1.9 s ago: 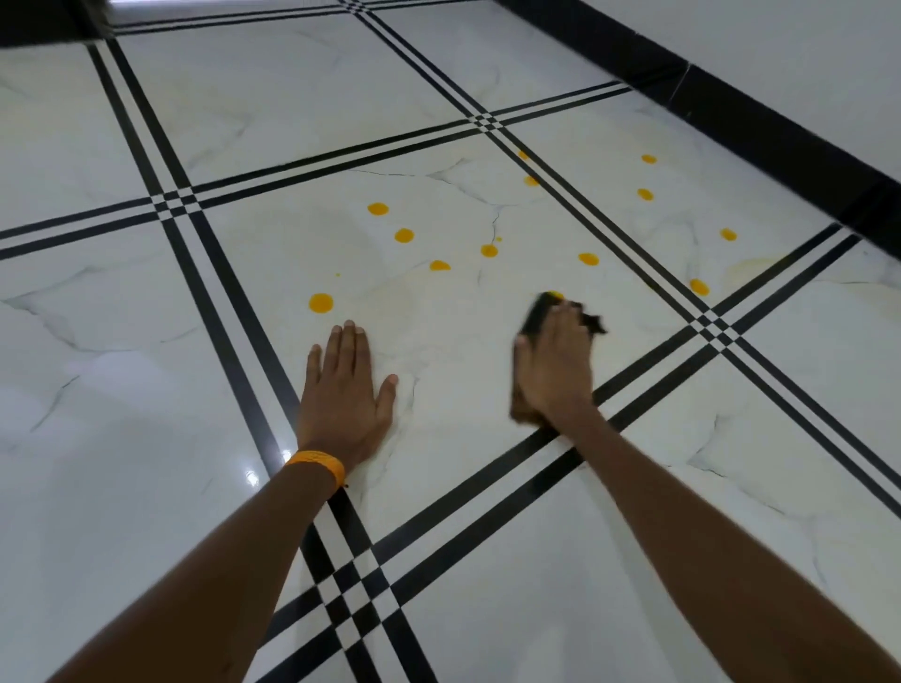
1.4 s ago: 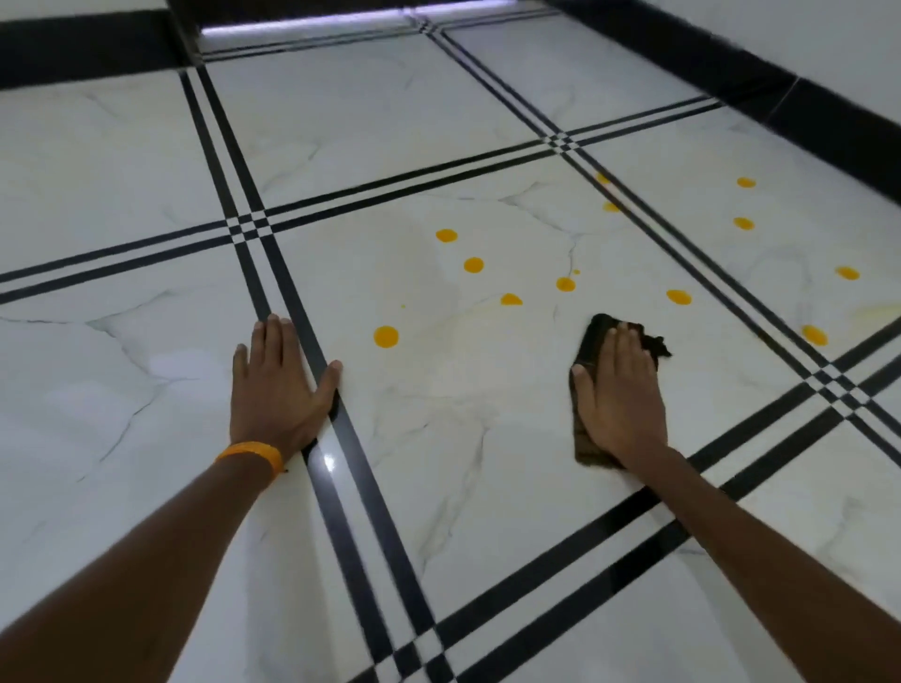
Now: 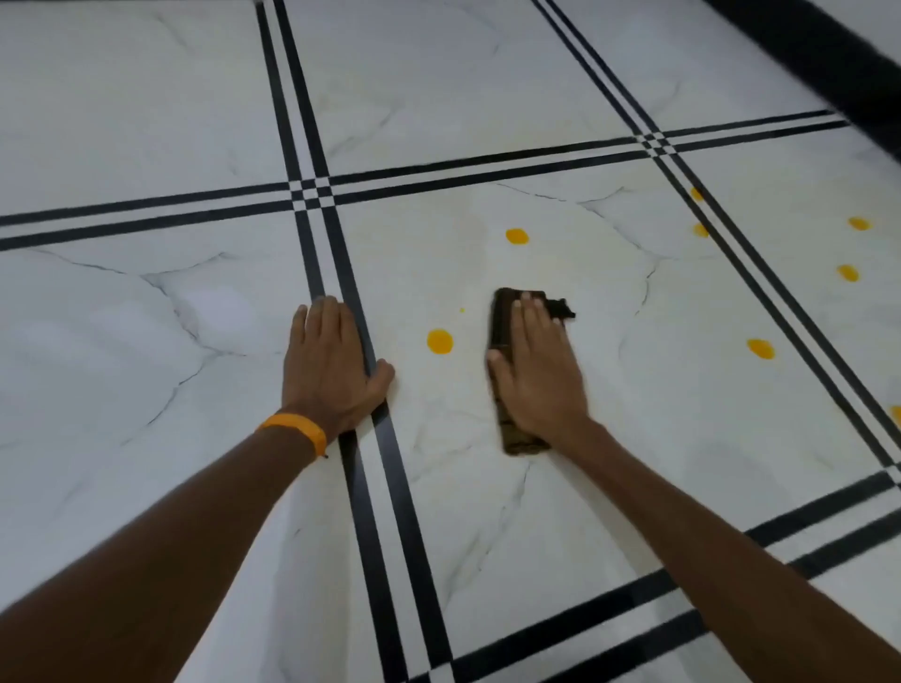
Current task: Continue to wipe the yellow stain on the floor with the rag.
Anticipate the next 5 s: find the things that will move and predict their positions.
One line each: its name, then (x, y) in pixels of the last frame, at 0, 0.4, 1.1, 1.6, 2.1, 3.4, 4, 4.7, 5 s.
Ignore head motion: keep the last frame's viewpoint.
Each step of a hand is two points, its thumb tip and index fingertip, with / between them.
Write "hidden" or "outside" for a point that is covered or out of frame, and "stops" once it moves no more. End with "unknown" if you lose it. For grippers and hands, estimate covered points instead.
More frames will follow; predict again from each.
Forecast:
black and mustard plaid rag: (522, 369) (554, 234) (462, 385) (517, 386) (611, 366) (663, 383) (788, 366) (709, 392) (868, 399)
left hand: (379, 355)/(339, 319) (369, 310)/(337, 264) (366, 310)/(335, 265) (363, 311)/(335, 269) (364, 311)/(335, 268) (546, 304)/(530, 260) (543, 305)/(530, 259) (547, 305)/(529, 261) (599, 295)/(589, 248)
right hand: (499, 351)/(527, 311) (536, 217)/(572, 199) (434, 367)/(449, 314) (491, 369)/(509, 318) (581, 345)/(607, 306) (642, 364)/(667, 325) (773, 337)/(813, 328) (698, 364)/(731, 340) (851, 370)/(897, 375)

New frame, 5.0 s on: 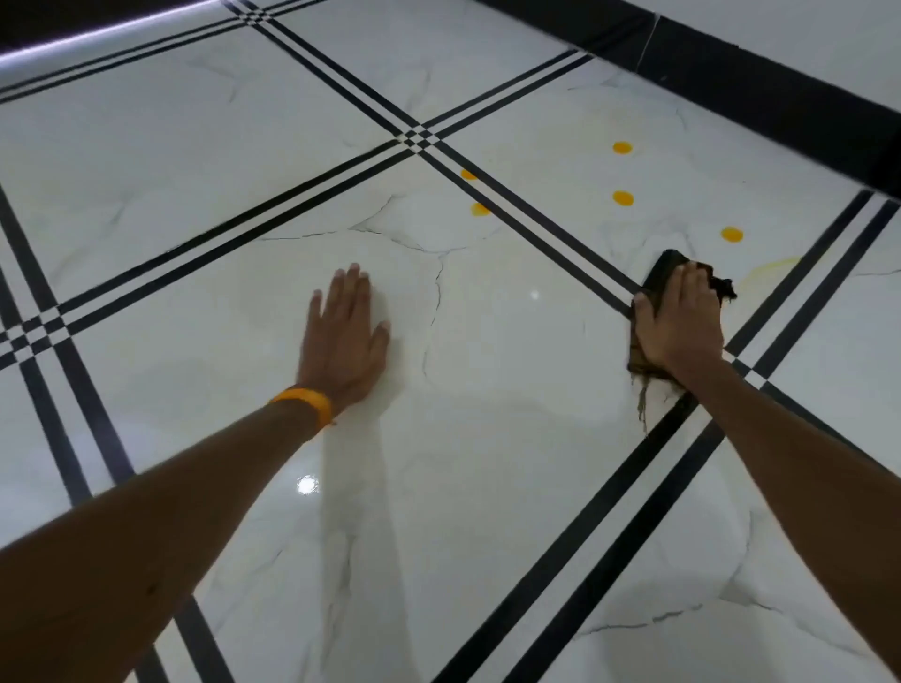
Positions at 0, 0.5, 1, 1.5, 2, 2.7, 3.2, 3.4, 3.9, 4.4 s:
black and mustard plaid rag: (669, 313) (692, 284) (647, 300) (671, 251) (618, 284) (649, 224) (587, 187) (558, 220) (524, 197) (485, 218)
left hand: (380, 321)/(357, 276) (508, 288)/(484, 250) (508, 287)/(483, 247) (510, 285)/(485, 247) (510, 284)/(485, 247) (464, 251)/(421, 213) stops
right hand: (640, 295)/(686, 279) (664, 264)/(707, 252) (627, 281)/(655, 251) (654, 235)/(683, 218) (596, 269)/(618, 240) (627, 208)/(667, 193) (564, 170)/(598, 157) (534, 205)/(556, 182) (510, 188)/(517, 162) (466, 211)/(465, 180)

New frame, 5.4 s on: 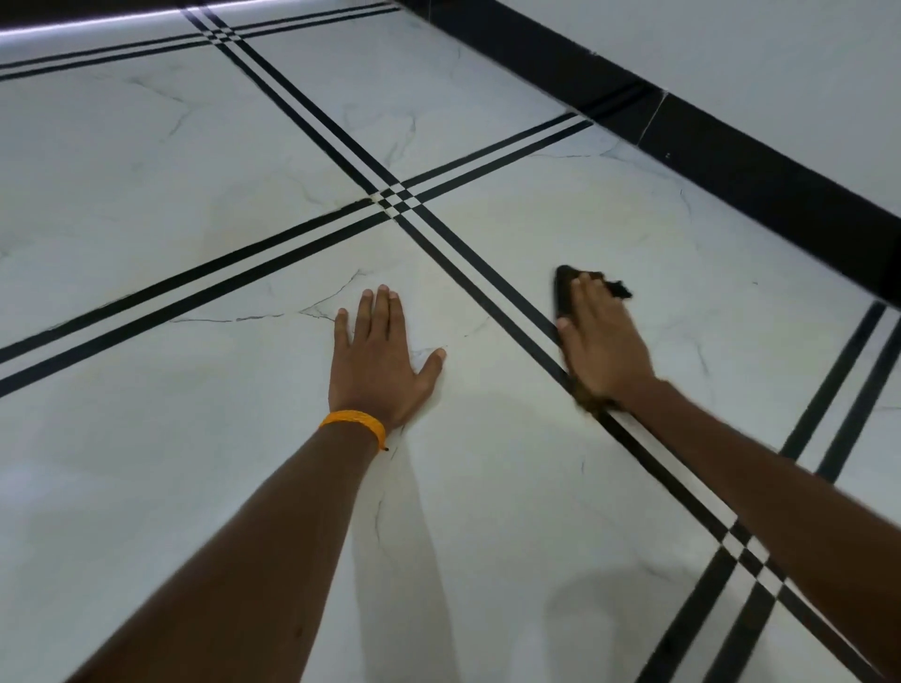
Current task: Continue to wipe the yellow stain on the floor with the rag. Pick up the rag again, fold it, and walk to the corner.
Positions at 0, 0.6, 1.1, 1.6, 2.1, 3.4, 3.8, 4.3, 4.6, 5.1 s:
black and mustard plaid rag: (586, 335) (541, 361) (425, 257) (420, 277) (471, 281) (501, 571) (511, 521) (553, 543) (658, 509) (534, 519)
left hand: (437, 348)/(390, 294) (398, 353)/(353, 298) (333, 347)/(283, 294) (332, 346)/(284, 293) (331, 346)/(282, 294) (406, 459)/(419, 417) (526, 430)/(537, 362) (539, 540)/(538, 503) (605, 486)/(546, 339) (650, 271)/(671, 301)
right hand: (563, 319)/(584, 289) (513, 341)/(539, 305) (398, 239)/(422, 211) (393, 256)/(422, 226) (449, 260)/(480, 244) (460, 532)/(510, 508) (520, 487)/(517, 432) (591, 454)/(601, 418) (626, 397)/(634, 387) (722, 438)/(743, 412)

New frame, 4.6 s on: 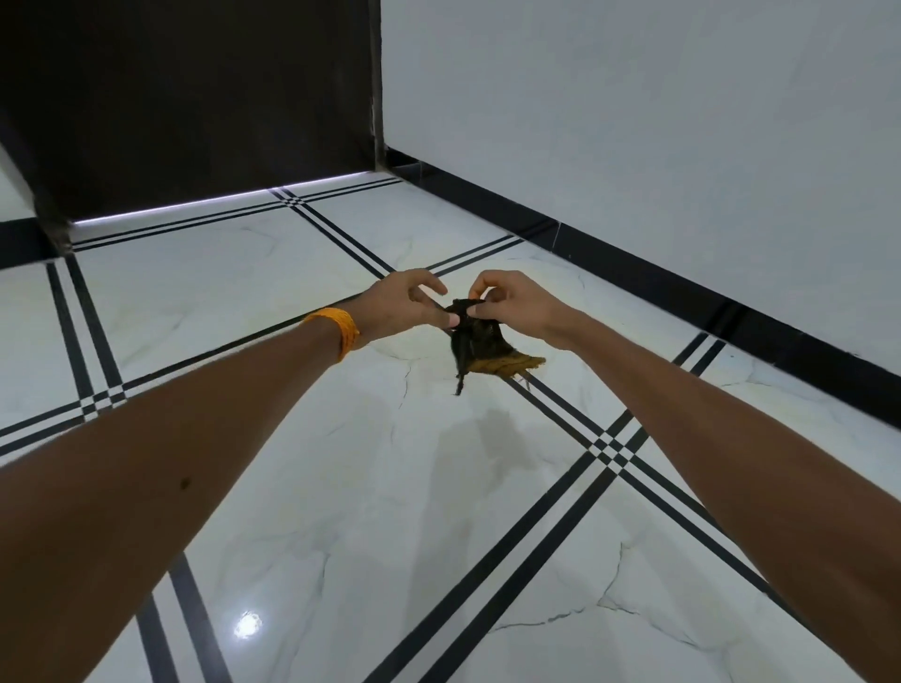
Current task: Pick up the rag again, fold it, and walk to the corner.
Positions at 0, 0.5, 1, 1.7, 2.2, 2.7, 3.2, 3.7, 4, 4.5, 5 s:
black and mustard plaid rag: (486, 345) (439, 327) (452, 298) (430, 329) (463, 298) (463, 337) (452, 314) (438, 319) (461, 309) (462, 310) (467, 298)
left hand: (459, 322)/(448, 296) (447, 260)/(447, 262) (445, 211)/(458, 239) (412, 225)/(412, 247) (415, 256)/(398, 257) (411, 301)/(418, 282) (405, 273)/(408, 264) (433, 231)/(432, 247) (428, 288)/(429, 267) (418, 315)/(422, 291) (415, 266)/(420, 263)
right hand: (470, 308)/(474, 308) (486, 308)/(496, 305) (496, 290)/(460, 323) (457, 326)/(437, 332) (487, 280)/(484, 255) (503, 281)/(506, 262) (510, 302)/(509, 273) (481, 287)/(447, 312) (504, 296)/(490, 289) (505, 297)/(510, 258) (511, 303)/(509, 288)

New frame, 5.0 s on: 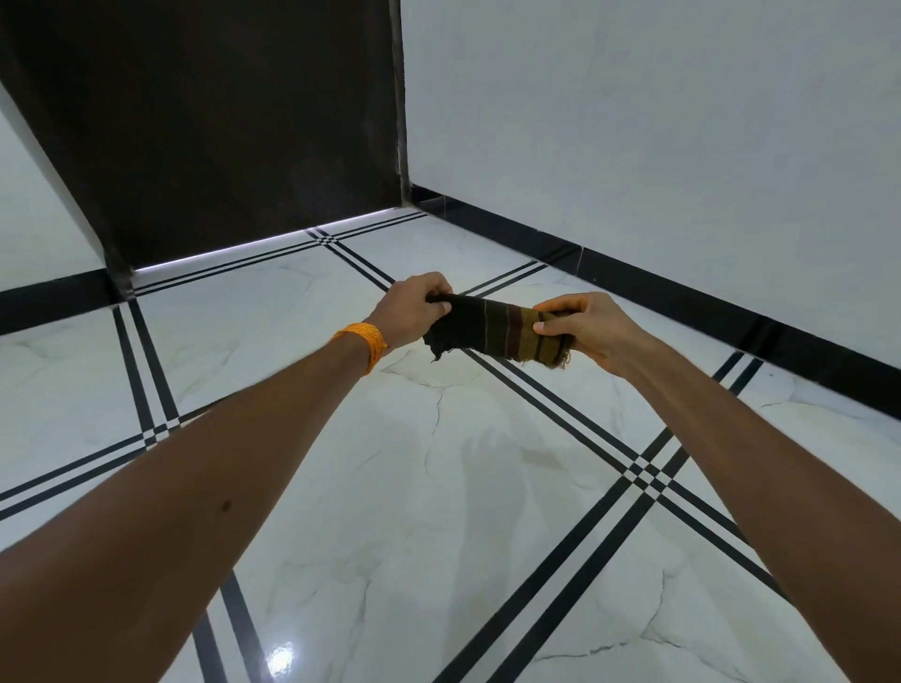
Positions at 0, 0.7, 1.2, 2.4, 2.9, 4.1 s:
black and mustard plaid rag: (496, 328) (575, 202) outside hidden hidden hidden
left hand: (445, 301)/(450, 297) (522, 232)/(533, 209) outside unknown
right hand: (538, 331)/(535, 317) (536, 161)/(540, 165) outside unknown

